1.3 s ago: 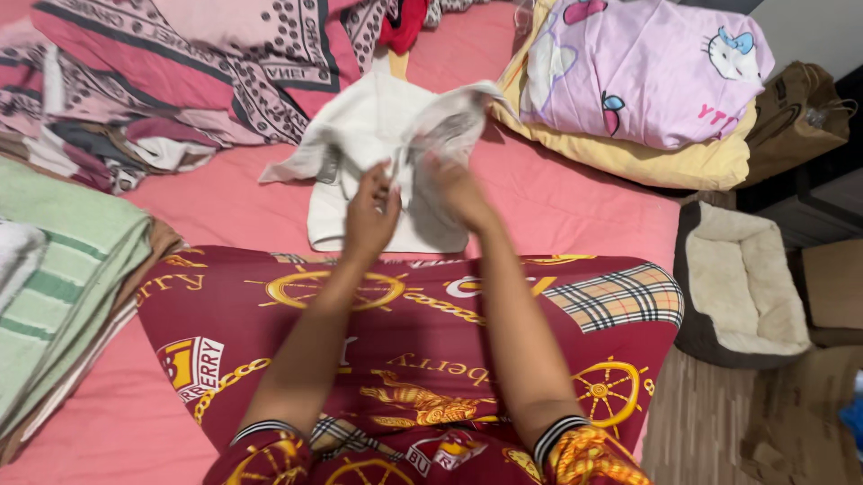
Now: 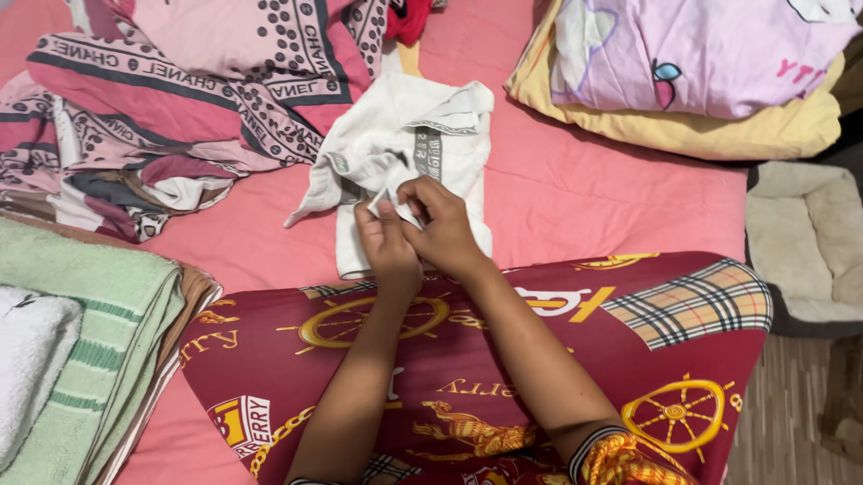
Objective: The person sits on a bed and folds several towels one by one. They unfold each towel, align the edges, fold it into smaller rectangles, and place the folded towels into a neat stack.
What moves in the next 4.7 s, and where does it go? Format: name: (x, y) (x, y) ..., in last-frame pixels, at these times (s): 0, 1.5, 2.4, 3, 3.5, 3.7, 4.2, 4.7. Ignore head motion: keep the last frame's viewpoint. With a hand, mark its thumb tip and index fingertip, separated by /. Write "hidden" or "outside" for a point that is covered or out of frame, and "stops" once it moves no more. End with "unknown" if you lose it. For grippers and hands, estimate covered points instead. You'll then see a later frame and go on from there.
white towel with gray printed stripe: (402, 159) (512, 97) (442, 165) (435, 168) (450, 179) (444, 185) (434, 171) (443, 165)
left hand: (382, 204)/(388, 194) (330, 36)/outside (365, 240)/(329, 234) (331, 261)/(309, 242) (411, 145)/(400, 95) (378, 95)/(370, 68) (350, 80)/(328, 83) (305, 48)/(318, 53)
right hand: (398, 214)/(401, 196) outside (541, 232)/(540, 226) (546, 245)/(543, 233) (487, 156)/(488, 125) (496, 111)/(519, 91) (537, 68)/(547, 78) (577, 60)/(566, 65)

